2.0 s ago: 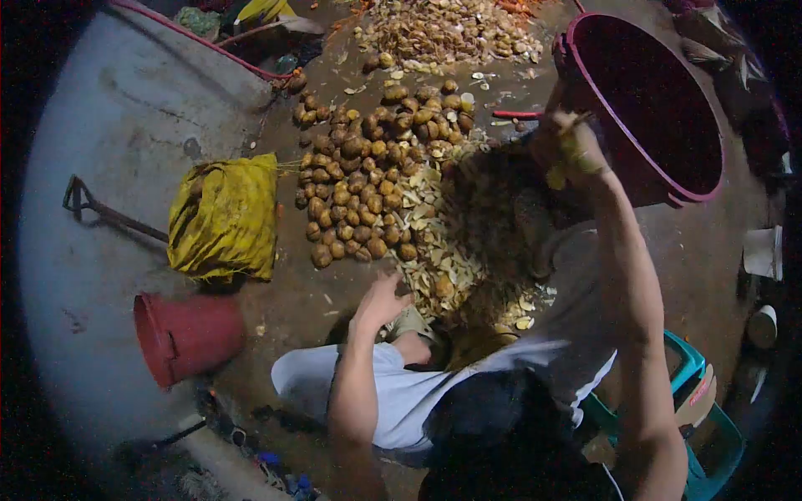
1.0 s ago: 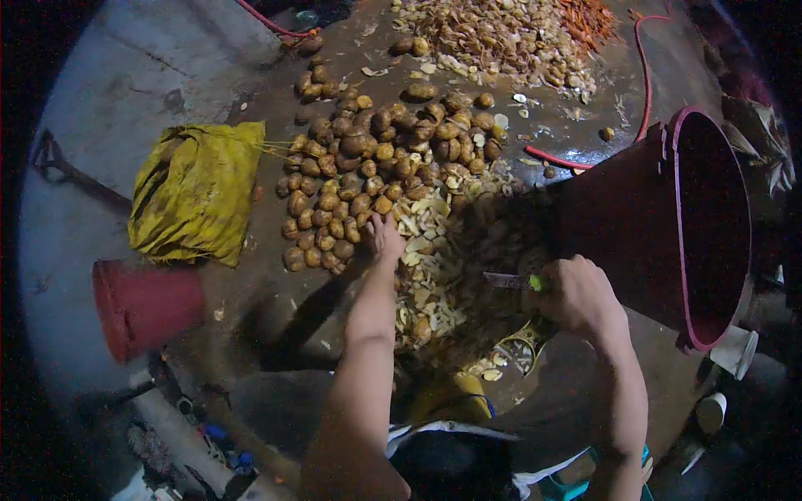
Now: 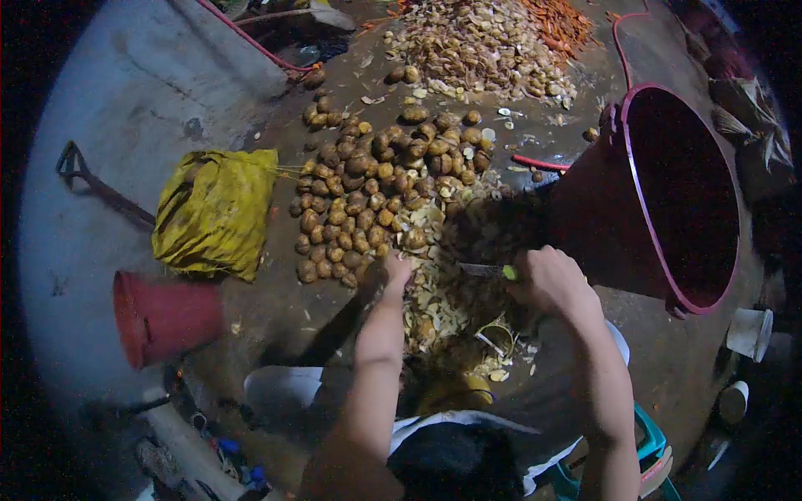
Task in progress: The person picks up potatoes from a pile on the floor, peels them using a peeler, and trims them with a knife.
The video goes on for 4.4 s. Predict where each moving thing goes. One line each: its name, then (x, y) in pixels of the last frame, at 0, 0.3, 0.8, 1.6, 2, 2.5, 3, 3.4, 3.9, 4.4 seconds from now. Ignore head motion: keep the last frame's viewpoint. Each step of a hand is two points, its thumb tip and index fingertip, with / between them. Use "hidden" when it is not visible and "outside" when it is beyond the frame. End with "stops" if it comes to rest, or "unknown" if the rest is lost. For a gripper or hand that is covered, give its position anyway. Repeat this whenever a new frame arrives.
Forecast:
large potato: hidden hidden hidden (377, 237) (409, 273) (364, 357) (368, 376) (382, 370) (389, 376) (374, 385)
green-handled knife: (491, 271) (497, 258) (489, 264) (484, 252) (474, 225) (448, 281) (420, 334) (407, 344) (423, 343) (425, 314)
yellow Y-shaped peeler: (499, 336) (496, 327) (490, 314) (485, 310) (465, 285) (444, 334) hidden hidden hidden hidden
left hand: (407, 259)/(399, 252) (374, 224)/(362, 212) (369, 230)/(363, 217) (369, 236)/(370, 233) (395, 306)/(409, 256) (314, 377)/(375, 329) (364, 398)/(360, 351) (389, 390)/(357, 350) (393, 399)/(369, 357) (362, 408)/(353, 355)
right hand: (518, 277)/(530, 274) (535, 251)/(537, 257) (526, 254)/(528, 259) (515, 248)/(521, 248) (486, 240)/(503, 228) (457, 300)/(477, 281) (434, 357)/(452, 334) (421, 368)/(442, 345) (443, 350)/(449, 342) (447, 337)/(465, 319)

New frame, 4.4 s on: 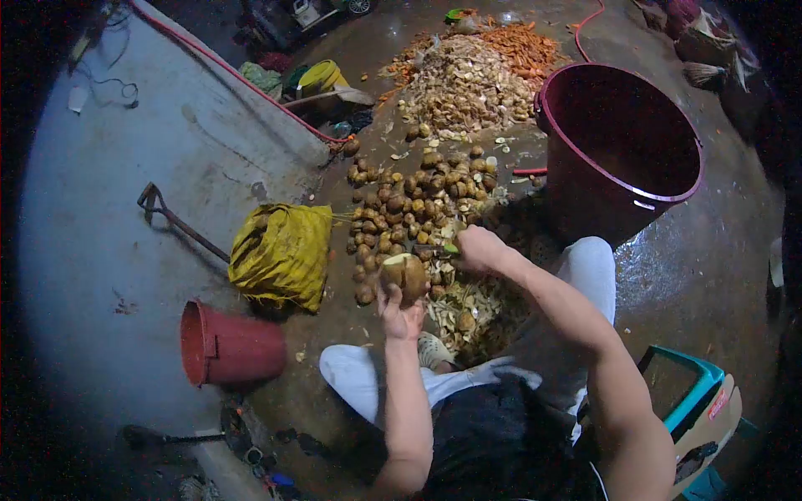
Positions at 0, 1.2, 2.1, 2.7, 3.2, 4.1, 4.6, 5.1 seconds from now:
large potato: (402, 277) (409, 278) (434, 285) (423, 286) (424, 275) (425, 278) (400, 280) (396, 277)
green-handled knife: (439, 248) (449, 236) (432, 235) (444, 204) (422, 229) (434, 213) (431, 244) (432, 252)
yellow Y-shaped peeler: hidden (449, 286) (441, 277) (449, 243) (429, 269) (439, 256) (442, 280) (444, 302)
left hand: (392, 284)/(389, 263) (421, 297)/(395, 261) (435, 299)/(428, 272) (414, 302)/(418, 266) (417, 294)/(412, 267) (421, 298)/(413, 268) (398, 303)/(391, 269) (404, 302)/(382, 265)
right hand: (456, 263)/(468, 251) (458, 250)/(473, 239) (448, 232)/(455, 223) (451, 218)/(461, 211) (438, 228)/(446, 219) (443, 225)/(450, 213) (446, 254)/(460, 239) (439, 271)/(452, 257)

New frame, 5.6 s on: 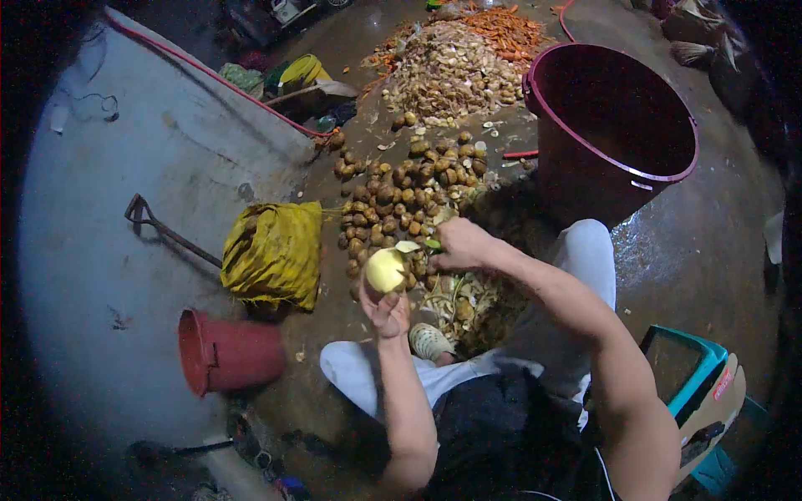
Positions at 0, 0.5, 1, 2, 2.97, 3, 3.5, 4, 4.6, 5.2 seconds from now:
large potato: (386, 271) (413, 289) (403, 280) (423, 274) (426, 273) (430, 272) (415, 286) (414, 282) (417, 273) (416, 268)
green-handled knife: (422, 244) (438, 194) (436, 186) (426, 203) (431, 203) (433, 200) (456, 158) (448, 177) (439, 194) (433, 201)
yellow Y-shaped peeler: (442, 296) (444, 235) (438, 232) (429, 256) (429, 255) (434, 254) (448, 203) (443, 223) (438, 243) (424, 257)
left hand: (393, 294)/(372, 260) (408, 311)/(405, 264) (392, 303)/(399, 258) (417, 291)/(409, 259) (424, 300)/(423, 258) (424, 298)/(425, 258) (406, 311)/(410, 261) (407, 307)/(405, 261) (415, 300)/(402, 258) (405, 293)/(397, 255)
right hand: (433, 260)/(451, 246) (442, 206)/(448, 194) (438, 204)/(446, 192) (435, 216)/(442, 203) (438, 216)/(444, 202) (438, 215)/(445, 203) (458, 180)/(465, 166) (446, 197)/(451, 183) (443, 211)/(445, 194) (438, 210)/(439, 194)

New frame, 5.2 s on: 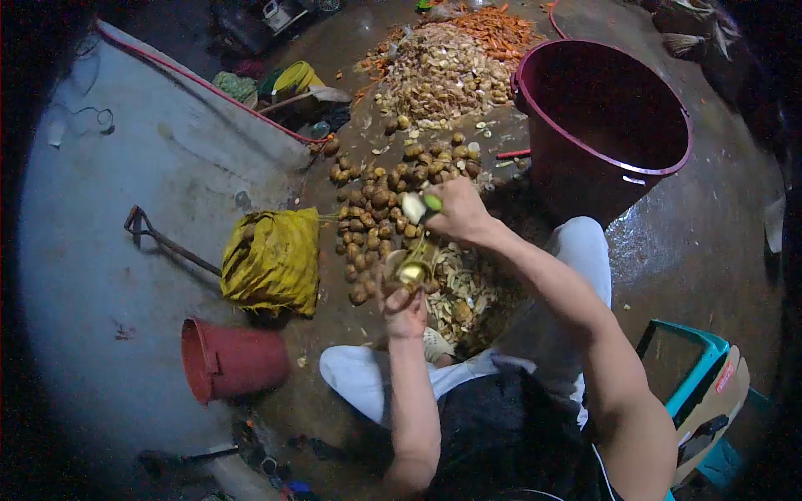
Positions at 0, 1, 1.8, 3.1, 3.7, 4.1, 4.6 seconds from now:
large potato: (407, 272) (402, 278) (412, 277) (366, 279) (373, 283) (391, 285) (372, 277)
green-handled knife: (422, 204) (440, 189) (434, 193) (402, 224) (397, 249) (398, 260) (398, 290)
yellow Y-shaped peeler: (416, 261) (433, 235) (427, 243) hidden hidden hidden hidden
left hand: (397, 296)/(389, 259) (414, 293)/(393, 260) (408, 295)/(405, 261) (349, 302)/(358, 260) (365, 303)/(357, 258) (383, 308)/(380, 260) (378, 305)/(357, 253)
right hand: (428, 213)/(428, 197) (441, 206)/(446, 189) (435, 205)/(437, 190) (425, 238)/(418, 223) (411, 264)/(407, 248) (412, 314)/(435, 270) (406, 308)/(433, 281)

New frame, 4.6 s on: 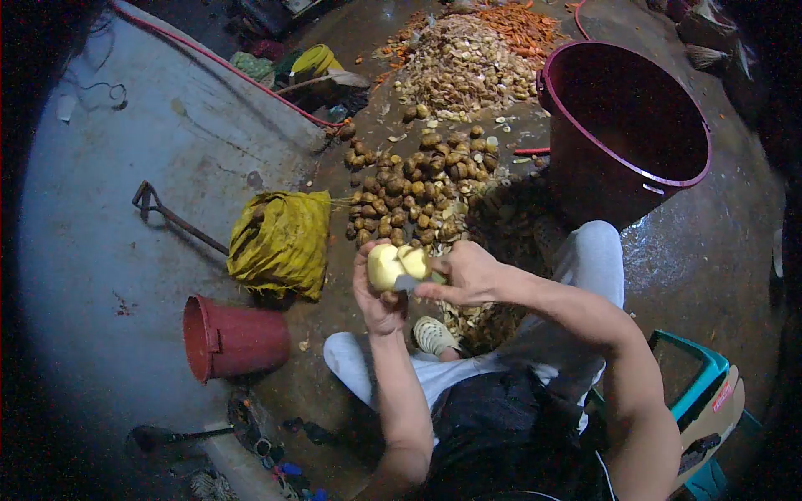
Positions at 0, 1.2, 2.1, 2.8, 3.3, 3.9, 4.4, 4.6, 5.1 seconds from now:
large potato: (387, 267) (394, 267) (381, 269) (399, 268) (408, 279) (408, 277) (414, 274) (409, 269) (411, 264)
green-handled knife: (412, 282) (420, 257) (423, 244) (415, 254) (419, 263) (422, 268) (425, 264) stops
left hand: (391, 296)/(372, 241) (392, 293)/(377, 244) (362, 301)/(378, 248) (397, 291)/(391, 242) (422, 306)/(404, 252) (422, 287)/(410, 246) (405, 265)/(409, 246) (395, 260)/(403, 242) (386, 254)/(402, 233)
right hand: (419, 301)/(448, 275) (419, 292)/(449, 268) (419, 267)/(442, 257) (427, 277)/(440, 253) (431, 294)/(450, 255) (432, 296)/(458, 261) (439, 275)/(457, 256) (429, 279)/(451, 256) (441, 271)/(435, 234)

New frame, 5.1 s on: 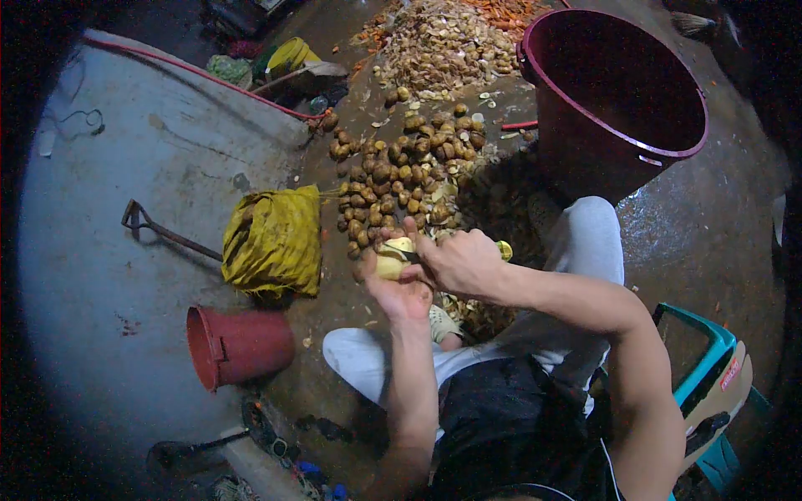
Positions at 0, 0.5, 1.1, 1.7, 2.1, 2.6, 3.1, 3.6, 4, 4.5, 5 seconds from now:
large potato: (395, 259) (393, 273) (382, 275) (399, 279) (403, 280) (390, 263) (401, 261) (394, 258) (387, 261) (384, 265) (396, 273)
green-handled knife: (406, 256) (407, 254) (408, 231) (408, 252) (409, 254) (410, 252) (413, 254) (412, 260) (419, 264) (419, 263) (439, 217)
yellow Y-shaped peeler: (503, 250) (497, 225) (502, 231) (507, 236) (510, 235) (505, 254) (509, 251) hidden hidden hidden (540, 211)
left hand: (368, 252)/(383, 227) (341, 260)/(397, 237) (344, 262)/(379, 248) (423, 284)/(375, 229) (421, 286)/(381, 231) (388, 261)/(378, 237) (389, 256)/(397, 232) (375, 255)/(387, 232) (390, 255)/(386, 238) (397, 266)/(385, 238) (376, 257)/(400, 247)
right hand: (428, 265)/(418, 225) (428, 267)/(422, 243) (416, 268)/(444, 231) (426, 286)/(440, 239) (427, 286)/(446, 242) (412, 278)/(443, 252) (420, 278)/(429, 225) (410, 279)/(419, 240) (406, 280)/(429, 266) (407, 278)/(434, 271) (444, 241)/(482, 224)

